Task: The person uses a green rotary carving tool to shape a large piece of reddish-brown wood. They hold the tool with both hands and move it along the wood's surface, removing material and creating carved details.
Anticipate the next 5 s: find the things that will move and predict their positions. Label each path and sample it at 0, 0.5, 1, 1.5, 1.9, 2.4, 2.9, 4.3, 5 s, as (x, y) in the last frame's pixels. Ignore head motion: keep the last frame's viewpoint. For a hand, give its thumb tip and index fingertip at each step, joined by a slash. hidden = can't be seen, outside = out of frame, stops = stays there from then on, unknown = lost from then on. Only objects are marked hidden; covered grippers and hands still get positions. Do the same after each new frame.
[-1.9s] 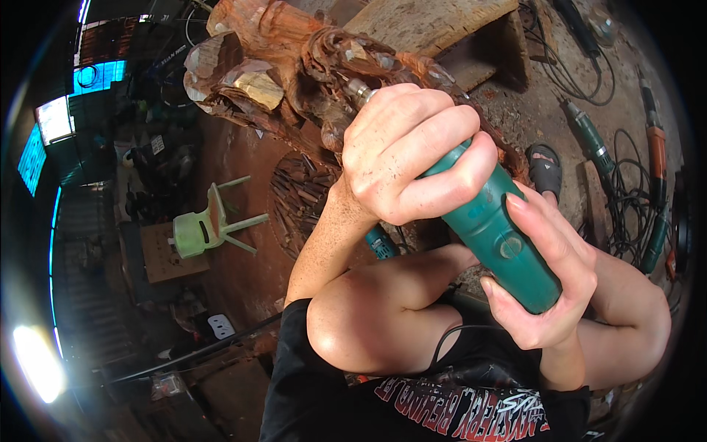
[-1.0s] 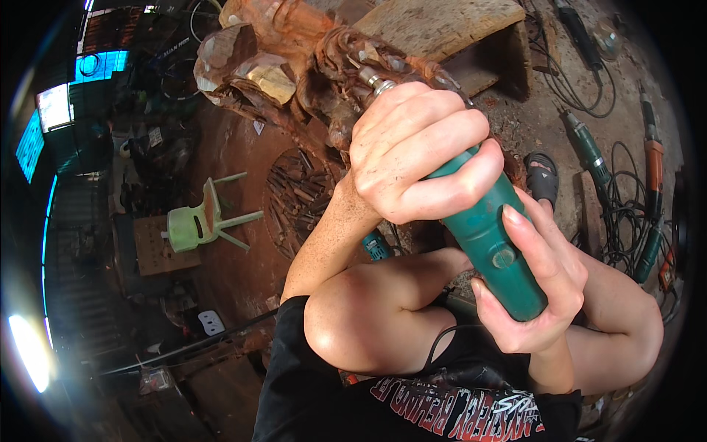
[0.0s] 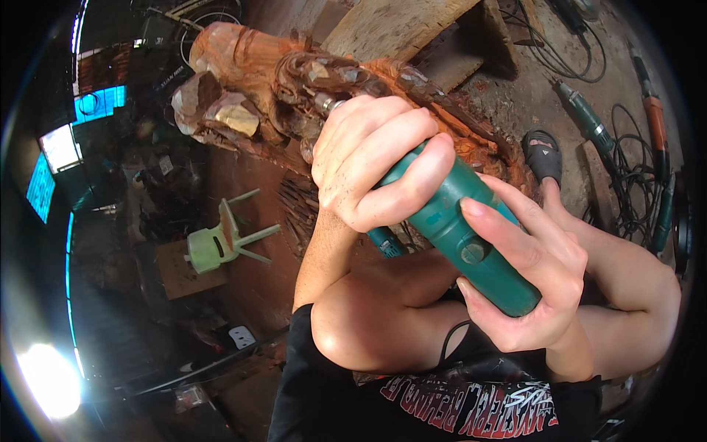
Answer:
green rotary carving tool: (431, 197) (430, 192) (435, 180) (436, 189) (437, 186) (436, 182) (430, 189) (458, 184) (444, 183)
left hand: (441, 150)/(450, 141) (443, 152)/(451, 139) (444, 146)/(448, 128) (441, 158)/(451, 136) (440, 158)/(449, 133) (443, 153)/(447, 130) (444, 149)/(444, 133) (456, 156)/(465, 135) (448, 152)/(453, 128)
right hand: (476, 286)/(467, 202) (471, 277)/(464, 199) (483, 271)/(468, 188) (483, 276)/(471, 191) (485, 277)/(473, 189) (485, 277)/(472, 185) (476, 284)/(468, 191) (490, 276)/(489, 192) (485, 276)/(478, 190)

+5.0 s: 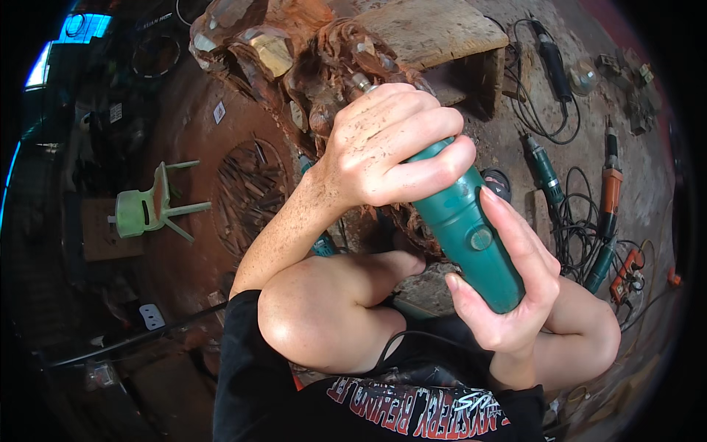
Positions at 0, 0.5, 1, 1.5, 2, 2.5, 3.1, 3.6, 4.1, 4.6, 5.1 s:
green rotary carving tool: (442, 186) (433, 187) (414, 185) (418, 179) (419, 173) (411, 175) (408, 182) (411, 190) (405, 169) (408, 176) (406, 183)
left hand: (448, 161)/(468, 141) (450, 157)/(461, 142) (431, 159)/(444, 143) (436, 146)/(444, 137) (432, 159)/(441, 135) (423, 168)/(437, 138) (420, 174)/(441, 148) (434, 155)/(444, 151) (424, 164)/(433, 130) (418, 174)/(436, 143) (418, 175)/(440, 151)
right hand: (456, 278)/(476, 197) (454, 288)/(475, 200) (427, 284)/(459, 196) (433, 278)/(463, 191) (431, 287)/(465, 188) (426, 277)/(460, 187) (418, 290)/(453, 199) (418, 296)/(453, 206) (420, 285)/(456, 184) (416, 284)/(454, 193) (409, 291)/(450, 201)

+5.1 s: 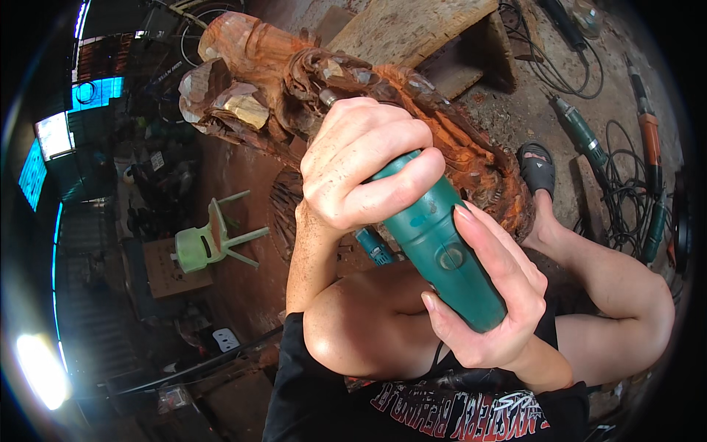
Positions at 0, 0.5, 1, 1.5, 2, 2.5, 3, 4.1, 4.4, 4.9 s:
green rotary carving tool: (411, 194) (416, 205) (421, 199) (416, 187) (398, 209) (418, 217) (422, 212) (428, 216) (430, 206) (430, 208)
left hand: (426, 181)/(436, 154) (433, 168)/(441, 159) (435, 177)/(444, 152) (430, 172)/(433, 139) (433, 154)/(423, 146) (441, 146)/(446, 168) (439, 182)/(443, 162) (440, 191)/(449, 173) (437, 186)/(453, 166) (440, 188)/(451, 165)
right hand: (435, 301)/(458, 205) (439, 297)/(454, 213) (443, 289)/(453, 211) (444, 295)/(459, 192) (425, 315)/(444, 217) (436, 302)/(442, 237) (440, 302)/(446, 226) (437, 293)/(439, 233) (439, 293)/(443, 227) (445, 297)/(449, 226)

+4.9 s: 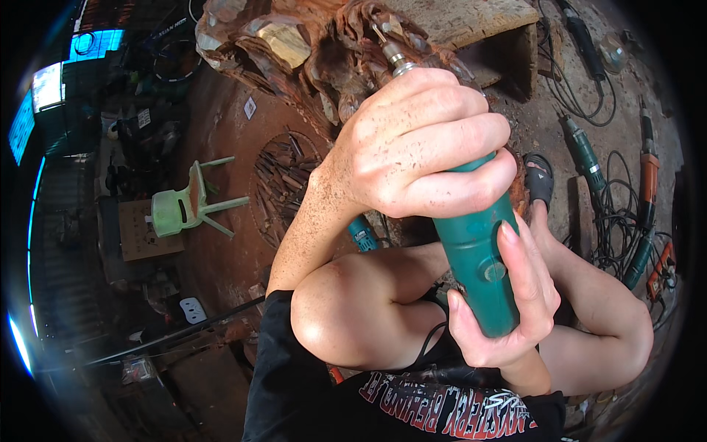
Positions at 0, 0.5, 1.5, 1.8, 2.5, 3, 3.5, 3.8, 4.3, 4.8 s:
green rotary carving tool: (466, 197) (468, 196) (467, 192) (466, 188) (465, 193) (467, 189) (464, 184) (456, 183) (453, 187) (446, 187)
left hand: (475, 178)/(499, 157) (476, 179)/(502, 155) (476, 174)/(500, 148) (476, 172)/(501, 143) (475, 173)/(498, 148) (476, 170)/(498, 145) (478, 165)/(498, 132) (478, 165)/(491, 132) (462, 164)/(487, 136) (452, 169)/(478, 137)
right hand: (460, 293)/(494, 219) (459, 293)/(498, 228) (464, 302)/(499, 208) (469, 298)/(500, 203) (467, 305)/(502, 210) (469, 306)/(502, 206) (475, 304)/(501, 202) (467, 296)/(498, 199) (457, 292)/(493, 204) (451, 294)/(486, 202)

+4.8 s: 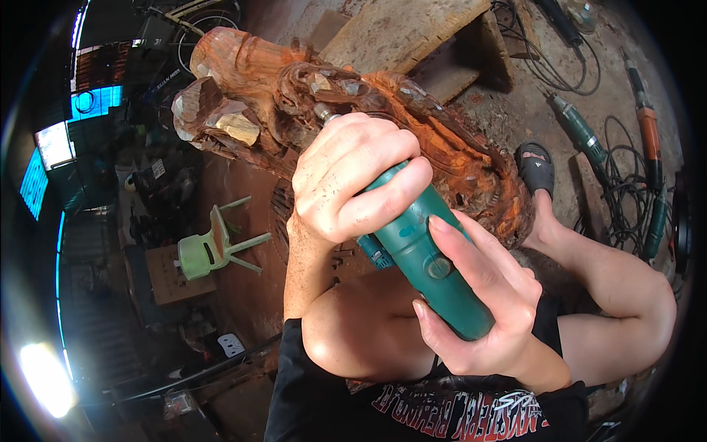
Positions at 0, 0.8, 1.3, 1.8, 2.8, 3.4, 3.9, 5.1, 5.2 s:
green rotary carving tool: (402, 212) (392, 210) (379, 209) (380, 208) (409, 220) (442, 228) (475, 195) (474, 170) (473, 169)
left hand: (413, 192)/(422, 160) (409, 186)/(414, 157) (412, 180)/(407, 154) (417, 159)/(406, 150) (408, 200)/(428, 172) (445, 193)/(459, 178) (478, 176)/(486, 168) (481, 154)/(470, 155) (478, 155)/(471, 152)
right hand: (429, 306)/(436, 220) (420, 300)/(428, 216) (410, 307)/(417, 224) (406, 305)/(415, 222) (448, 296)/(450, 225) (466, 294)/(464, 240) (500, 267)/(510, 195) (510, 241)/(512, 165) (509, 240)/(512, 165)

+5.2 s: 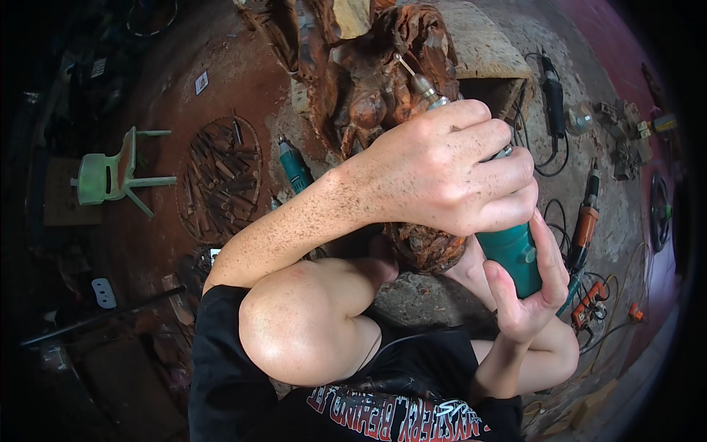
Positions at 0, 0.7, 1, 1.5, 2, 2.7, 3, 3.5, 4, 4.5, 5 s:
left hand: (504, 186)/(508, 182) (489, 182)/(509, 181) (499, 188)/(507, 186) (504, 188)/(505, 186) (498, 189)/(501, 185) (498, 188)/(505, 180) (497, 186)/(503, 180) (490, 186)/(500, 180) (496, 183)/(501, 177) stops

